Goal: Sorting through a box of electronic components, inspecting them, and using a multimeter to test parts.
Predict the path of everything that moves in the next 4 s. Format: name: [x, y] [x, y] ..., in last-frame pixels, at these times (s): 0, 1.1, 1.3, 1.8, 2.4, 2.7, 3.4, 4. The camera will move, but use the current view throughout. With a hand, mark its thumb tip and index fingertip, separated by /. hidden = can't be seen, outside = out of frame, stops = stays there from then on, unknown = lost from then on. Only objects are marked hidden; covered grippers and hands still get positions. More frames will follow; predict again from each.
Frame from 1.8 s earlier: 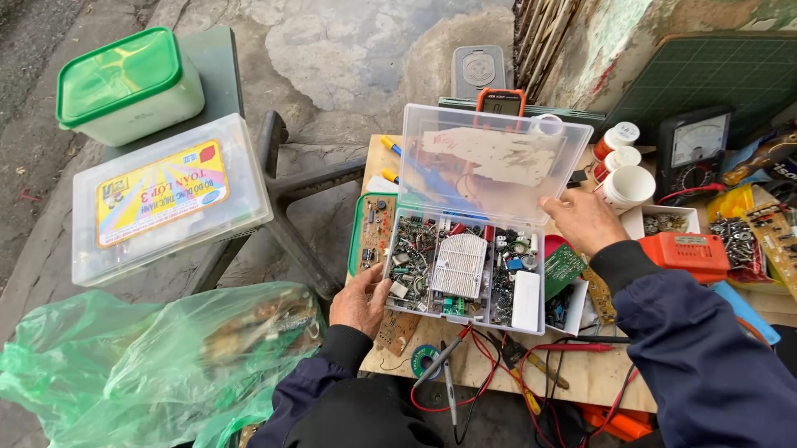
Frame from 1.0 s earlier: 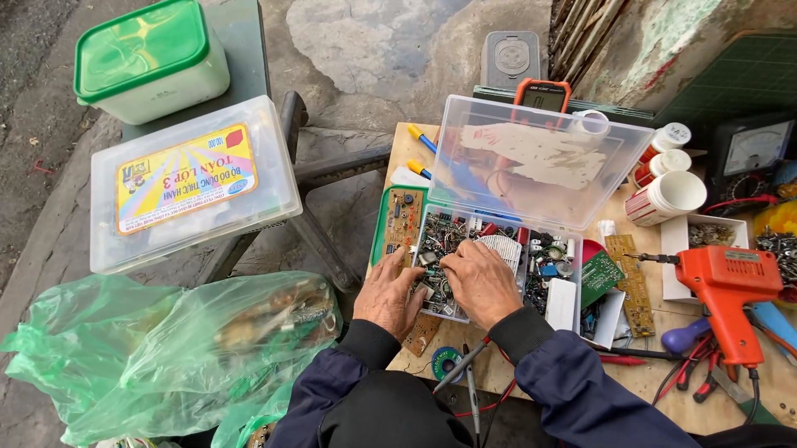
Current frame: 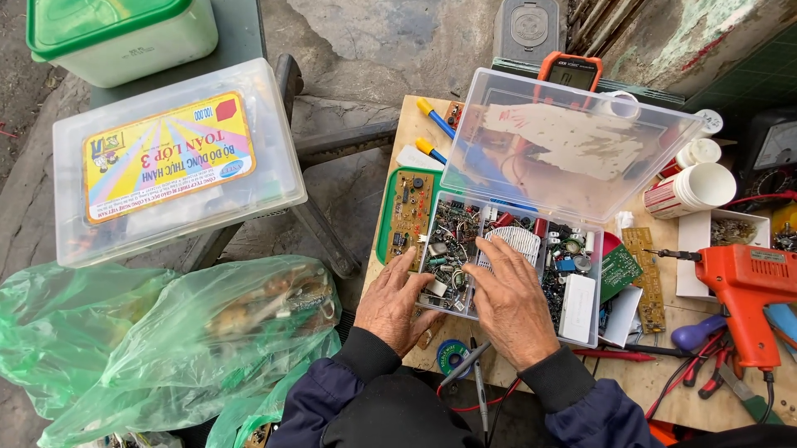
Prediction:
left hand: [439, 310]/[432, 279] [428, 284]/[431, 276] [427, 282]/[429, 272] [430, 284]/[424, 273] [430, 281]/[426, 267] [432, 282]/[429, 265] [434, 281]/[429, 267] [436, 275]/[437, 278]
right hand: [485, 286]/[466, 267] [500, 289]/[479, 275] [509, 297]/[488, 284] [519, 323]/[499, 310] stops

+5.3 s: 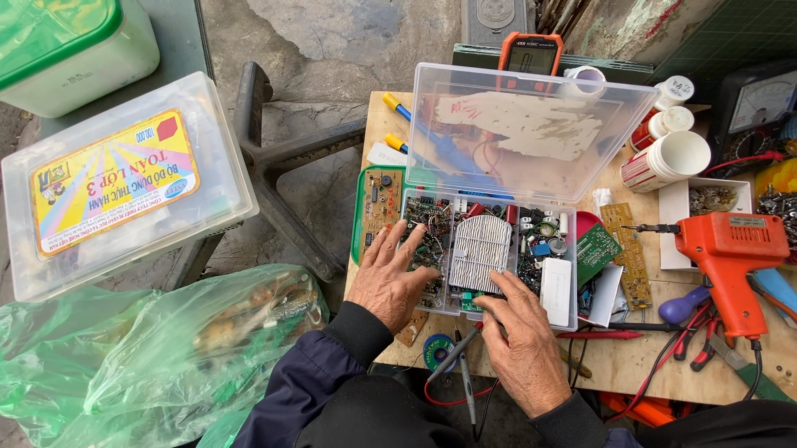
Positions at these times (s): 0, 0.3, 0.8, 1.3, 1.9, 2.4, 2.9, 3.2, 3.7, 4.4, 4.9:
red and gray multimeter probe: [455, 352] [455, 352] [455, 352] [455, 352] [455, 352] [455, 352] [455, 352] [455, 352] [455, 352] [457, 353] [468, 327]
small gray-green resistor: hidden hidden hidden hidden hidden [418, 246] [435, 282] [494, 334] [529, 366] [416, 335] [451, 342]
left hand: [426, 278]/[436, 275] [424, 275]/[428, 269] [434, 270]/[441, 258] [435, 271]/[438, 264] [445, 266]/[439, 265] [436, 242]/[431, 241] [426, 271]/[423, 260] [482, 341]/[476, 323] [526, 393]/[512, 344] [417, 353]/[410, 323] [449, 364]/[443, 333]
right hand: [491, 318]/[474, 303] [489, 317]/[475, 303] [491, 317]/[477, 302] [494, 316]/[480, 301] [494, 319]/[480, 304] [493, 323]/[479, 307] [477, 303]/[459, 286] [516, 345]/[501, 319] [542, 363]/[532, 352] [466, 354]/[477, 358] [454, 343]/[458, 357]

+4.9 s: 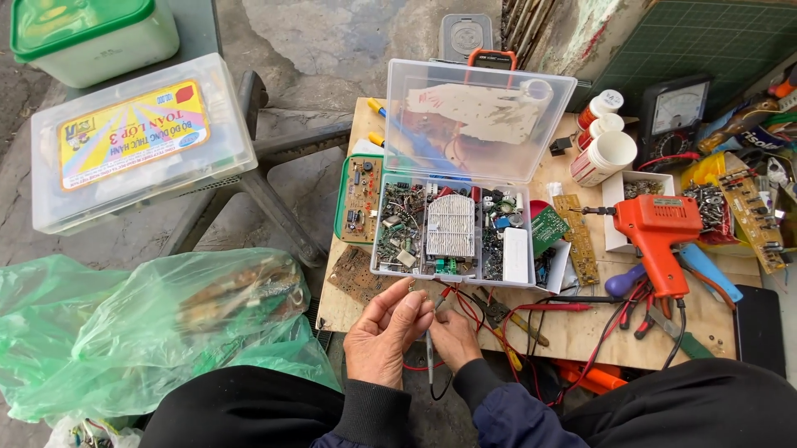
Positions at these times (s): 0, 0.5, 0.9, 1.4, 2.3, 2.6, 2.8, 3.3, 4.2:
red and gray multimeter probe: [438, 302] [475, 348] [491, 345] [490, 342] [490, 342] [513, 340] [531, 337] [563, 352] [523, 363]
black and gray multimeter probe: [431, 355] [470, 368] [477, 344] [477, 342] [477, 348] [475, 366] [492, 367] [425, 312] [469, 370]
small gray-green resistor: [417, 286] [423, 285] [443, 289] [443, 291] [445, 297] [439, 298] [447, 301] [358, 269] [469, 307]
left hand: [415, 301]/[411, 283] [418, 295]/[417, 286] [440, 297]/[439, 291] [443, 300]/[440, 293] [461, 314]/[443, 288] [452, 309]/[435, 287] [458, 312]/[447, 291] [370, 280]/[346, 263] [475, 323]/[468, 302]
right hand: [424, 313]/[429, 329] [465, 342]/[459, 345] [484, 344]/[473, 337] [481, 341]/[472, 333] [478, 344]/[471, 337] [507, 336]/[500, 315] [526, 323]/[551, 278] [558, 325]/[555, 291] [500, 314]/[486, 290]

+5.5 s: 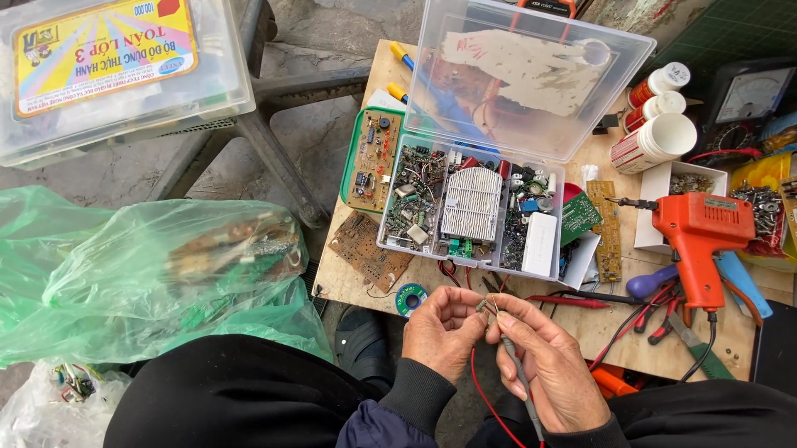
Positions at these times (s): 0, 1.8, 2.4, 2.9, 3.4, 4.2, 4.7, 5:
clear compartment box with hinged lid: [481, 173] [481, 173] [478, 166] [485, 191] [481, 184] stops
red and gray multimeter probe: [516, 365] hidden hidden [675, 159] [637, 245] [619, 237] [612, 237] [610, 237]
small gray-green resistor: [482, 305] [480, 223] [481, 233] [585, 151] [566, 167] [562, 167] [557, 168] [555, 167]
left hand: [486, 313]/[479, 305] [493, 231]/[481, 219] [490, 239]/[478, 225] [593, 159]/[566, 116] [571, 176]/[560, 139] [573, 174]/[561, 142] [565, 175]/[555, 141] [566, 175]/[556, 140]

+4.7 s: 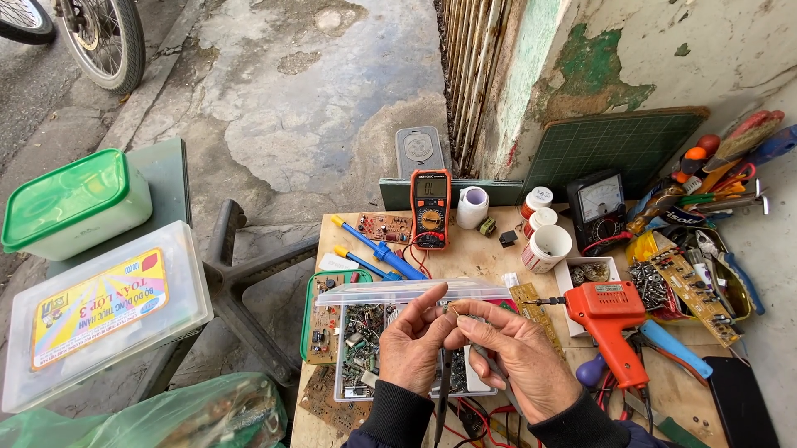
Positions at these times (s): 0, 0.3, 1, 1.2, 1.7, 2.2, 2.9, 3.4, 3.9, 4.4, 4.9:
red and gray multimeter probe: [491, 362] [490, 362] [490, 362] [490, 362] [491, 364] [489, 364] [500, 366] [487, 374] [458, 387] [434, 399] [379, 379]
black and gray multimeter probe: [445, 378] [444, 376] [446, 374] [446, 374] [446, 376] [446, 377] [450, 387] [438, 404] [396, 415] [376, 382] [359, 352]
small gray-green resistor: [448, 309] [447, 308] [446, 308] [447, 308] [447, 309] [447, 309] [448, 311] [436, 329] [400, 338] hidden hidden
left hand: [453, 315]/[443, 286] [453, 315]/[444, 286] [454, 316]/[444, 289] [454, 316]/[445, 289] [454, 316]/[445, 289] [454, 316]/[445, 288] [457, 316]/[437, 280] [436, 336]/[419, 297] [399, 340]/[388, 302] [346, 344]/[347, 308] [342, 302]/[330, 269]
right hand: [463, 323]/[448, 311] [463, 323]/[447, 310] [462, 322]/[445, 312] [463, 322]/[445, 312] [463, 324]/[444, 311] [464, 324]/[447, 311] [473, 325]/[460, 309] [458, 334]/[446, 318] [438, 353]/[425, 337] [396, 355]/[388, 342] [363, 354]/[365, 337]

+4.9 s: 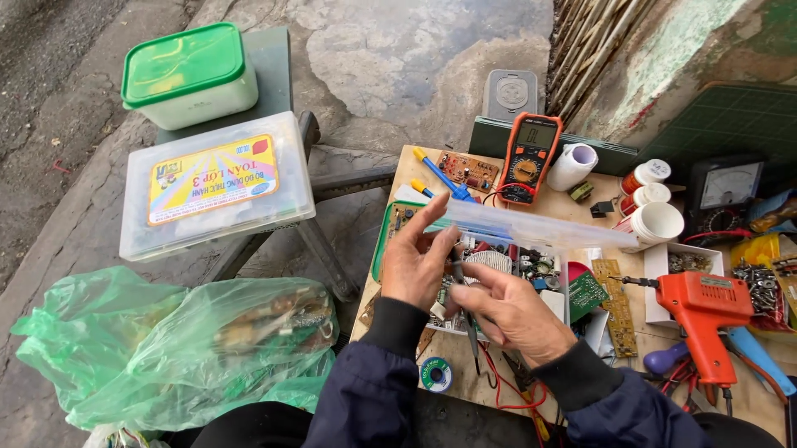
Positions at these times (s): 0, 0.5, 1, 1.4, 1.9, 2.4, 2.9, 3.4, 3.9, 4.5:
clear compartment box with hinged lid: [488, 264] [506, 253] [499, 251] [499, 253] [498, 251] [500, 250] [497, 251] [499, 258] stops
black and gray multimeter probe: [456, 280] [527, 228] [535, 226] [535, 229] [533, 230] [533, 236] [522, 270] [528, 286] [551, 321] [547, 328]
small gray-green resistor: hidden hidden hidden hidden hidden hidden [437, 256] [450, 263] [490, 301] [500, 307]
left hand: [453, 226]/[444, 190] [418, 223]/[415, 221] [422, 243]/[421, 244] [425, 252]/[423, 247] [433, 246]/[433, 245] [435, 243]/[433, 244] [445, 258]/[444, 255] [443, 261]/[449, 254] [482, 309]/[478, 292] [482, 310]/[493, 300]
right hand: [463, 282]/[455, 269] [515, 218]/[516, 186] [524, 214]/[519, 185] [524, 215]/[518, 187] [521, 214]/[516, 187] [521, 220]/[511, 193] [507, 253]/[508, 225] [523, 272]/[492, 250] [525, 310]/[532, 325] [517, 314]/[520, 328]

